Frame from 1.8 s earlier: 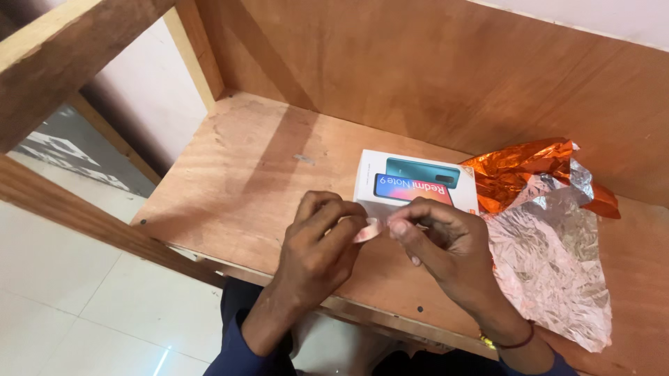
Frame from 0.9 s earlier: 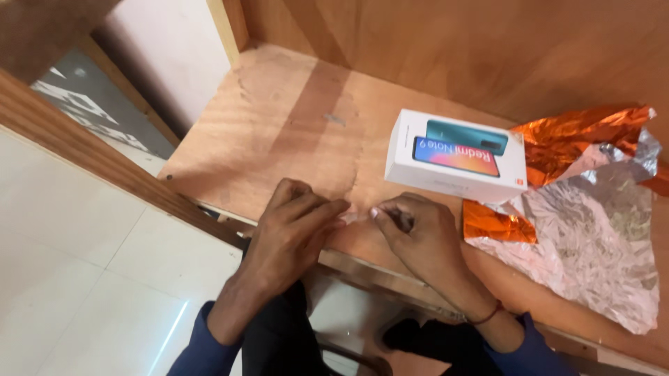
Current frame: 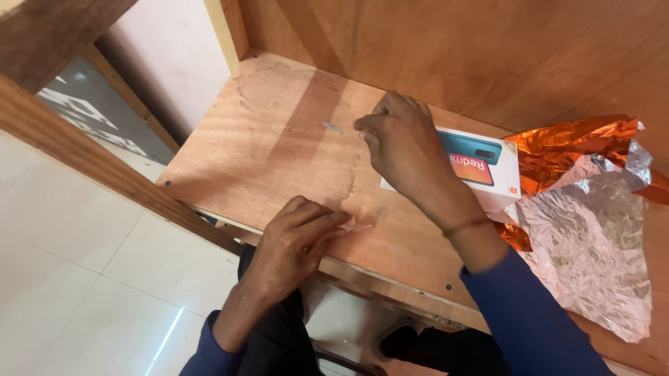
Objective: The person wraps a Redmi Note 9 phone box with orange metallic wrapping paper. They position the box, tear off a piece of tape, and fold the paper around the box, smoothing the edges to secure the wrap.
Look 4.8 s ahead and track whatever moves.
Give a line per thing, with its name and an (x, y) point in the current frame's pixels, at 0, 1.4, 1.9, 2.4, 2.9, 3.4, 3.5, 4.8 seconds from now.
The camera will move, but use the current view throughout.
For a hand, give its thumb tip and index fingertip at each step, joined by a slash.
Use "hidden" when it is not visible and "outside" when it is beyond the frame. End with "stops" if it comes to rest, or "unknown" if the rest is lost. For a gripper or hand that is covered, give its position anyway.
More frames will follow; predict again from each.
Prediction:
small tape roll: (343, 226) (342, 227) (342, 227) (343, 228) (342, 230) (332, 222) (324, 221) (332, 234)
small metal razor blade: (332, 127) (392, 269) (393, 251) (360, 225) (359, 243) (429, 269) (414, 245) (395, 263)
left hand: (336, 237)/(346, 213) (334, 234)/(344, 215) (329, 236)/(341, 213) (330, 238)/(341, 214) (335, 235)/(344, 214) (325, 230)/(319, 202) (314, 230)/(306, 204) (324, 239)/(325, 226)
right hand: (366, 137)/(357, 129) (394, 308)/(404, 275) (407, 264)/(412, 256) (368, 238)/(372, 225) (362, 258)/(364, 252) (439, 290)/(448, 277) (430, 265)/(431, 250) (414, 271)/(410, 260)

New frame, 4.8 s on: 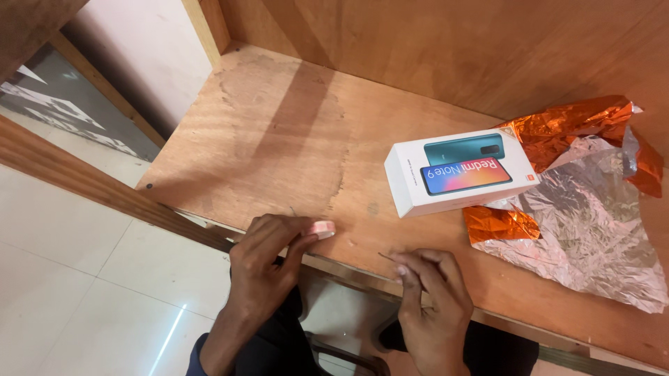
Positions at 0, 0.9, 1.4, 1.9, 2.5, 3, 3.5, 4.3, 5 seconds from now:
small tape roll: (319, 230) (329, 264) (349, 277) (346, 269) (347, 245) (352, 245) (352, 249) (356, 251) (358, 251)
small metal razor blade: (387, 257) (385, 247) (370, 252) (373, 245) (356, 224) (397, 244) (370, 251) (364, 256) (365, 266)
left hand: (311, 235)/(311, 222) (317, 267)/(309, 254) (332, 274)/(328, 272) (322, 273)/(326, 264) (328, 260)/(345, 236) (338, 256)/(354, 235) stops
right hand: (407, 264)/(402, 253) (383, 257)/(372, 252) (377, 262)/(374, 256) (379, 254)/(380, 251) (366, 235)/(366, 224) (405, 256)/(407, 240) (375, 266)/(379, 251) (364, 270)/(366, 260) (361, 277)/(366, 277)

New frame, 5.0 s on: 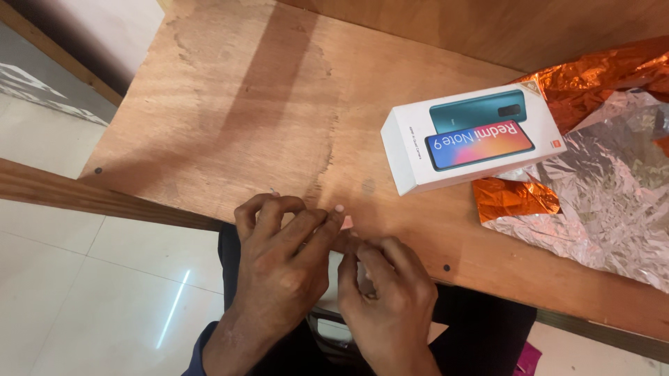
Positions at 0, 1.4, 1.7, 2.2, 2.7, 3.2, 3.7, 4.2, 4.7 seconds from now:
small tape roll: (345, 222) (292, 217) (278, 233) (258, 242) (160, 272) (290, 270) (312, 292) (319, 294) (313, 297)
small metal razor blade: (354, 238) hidden (346, 243) (337, 171) (330, 172) stops
left hand: (325, 232)/(341, 208) (282, 217)/(271, 195) (266, 228)/(262, 209) (245, 239)/(248, 223) (145, 270)/(147, 256) (277, 275)/(261, 255) (300, 297)/(281, 278) (312, 304)/(291, 278) (303, 305)/(283, 282)
right hand: (351, 249)/(355, 250) (402, 258)/(408, 250) (361, 252)/(362, 243) (374, 202)/(360, 170) (273, 323)/(278, 305) (330, 307)/(339, 274) (346, 299)/(347, 286) (364, 293)/(365, 280) (351, 308)/(354, 294)

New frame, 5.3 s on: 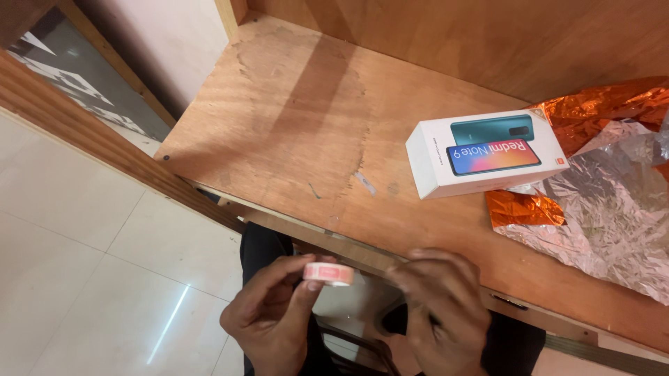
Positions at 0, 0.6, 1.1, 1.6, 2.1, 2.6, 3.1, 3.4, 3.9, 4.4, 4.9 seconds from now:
small tape roll: (328, 274) (326, 200) (320, 149) (317, 130) (323, 140) (312, 142) (310, 149) (308, 148) (287, 121) (315, 135) (311, 131)
small metal razor blade: (365, 183) (365, 183) (365, 183) (365, 183) (365, 183) hidden hidden hidden hidden (355, 188) (316, 176)
left hand: (316, 277)/(305, 255) (315, 210)/(303, 188) (312, 162)/(306, 140) (317, 139)/(307, 132) (311, 153)/(312, 128) (302, 155)/(301, 135) (300, 157)/(303, 141) (301, 159)/(299, 140) (290, 141)/(282, 127) (313, 152)/(304, 129) (221, 145)/(209, 137)
right hand: (402, 285)/(397, 267) (408, 332)/(381, 309) (425, 265)/(422, 250) (422, 263)/(419, 258) (388, 191)/(386, 179) (330, 135)/(320, 138) (339, 139)/(326, 144) (339, 142)/(326, 146) (367, 145)/(349, 153) (342, 240)/(365, 194) (354, 243)/(350, 233)

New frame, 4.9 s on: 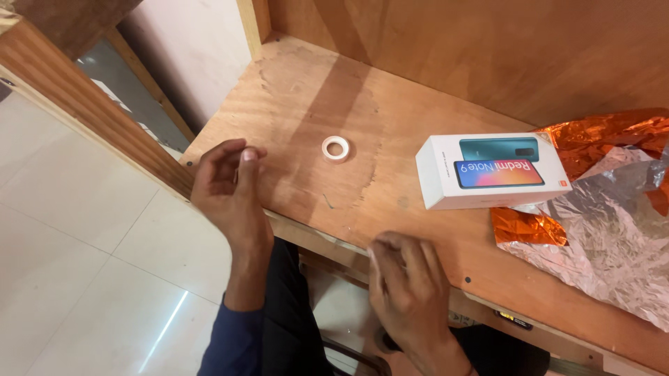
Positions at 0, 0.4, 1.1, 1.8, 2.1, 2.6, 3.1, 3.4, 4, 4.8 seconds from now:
white Redmi Note 9 box: (491, 170) (491, 170) (483, 155) (463, 172) (490, 203) (525, 180) (508, 174) (523, 159) (494, 184) (503, 157)
orange and silver wrapping paper: (598, 209) (598, 209) (607, 202) (516, 172) (490, 154) (507, 134) (510, 125) (490, 184) (463, 144) (472, 117)
small metal razor blade: (339, 184) (307, 172) stops
left hand: (251, 152)/(240, 143) (261, 187)/(252, 185) (456, 196)/(457, 117) (436, 230)/(431, 142) (479, 250)/(471, 173) (486, 207)/(486, 128) (456, 188)/(430, 160) (424, 161)/(420, 158) (348, 169)/(355, 142) (462, 196)/(488, 121)
right hand: (374, 250)/(371, 240) (328, 199)/(327, 179) (514, 225)/(542, 197) (530, 199)/(522, 156) (514, 173)/(509, 155) (592, 153)/(550, 136) (547, 232)/(535, 146) (552, 203)/(561, 127) (537, 221)/(544, 135) (534, 221)/(555, 123)

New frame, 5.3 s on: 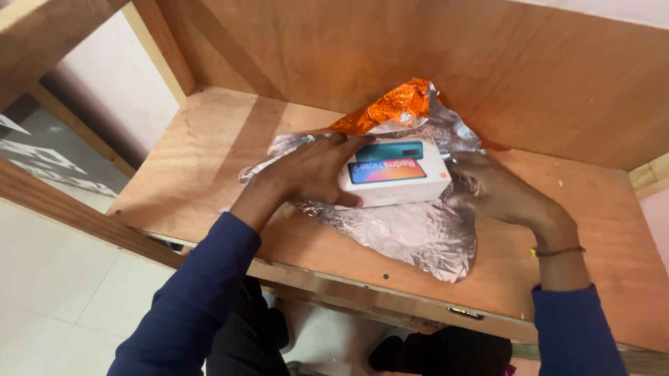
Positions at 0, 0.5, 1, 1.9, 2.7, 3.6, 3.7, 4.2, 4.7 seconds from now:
white Redmi Note 9 box: (391, 170) (403, 164) (415, 169) (401, 165) (403, 177) (399, 174) (400, 174) stops
orange and silver wrapping paper: (392, 204) (404, 197) (400, 209) (387, 203) (395, 211) (396, 211) (395, 211) (384, 210) (392, 211)
left hand: (358, 206)/(369, 136) (380, 189)/(378, 128) (373, 200)/(395, 128) (366, 177)/(366, 128) (370, 204)/(377, 147) (370, 188)/(376, 155) stops
right hand: (450, 209)/(440, 167) (338, 243)/(347, 220) (386, 291)/(376, 259) (435, 173)/(439, 139) (457, 159)/(461, 137) (506, 212)/(501, 203) (495, 232)/(490, 216) (429, 116)/(462, 67) (414, 94)/(417, 89)

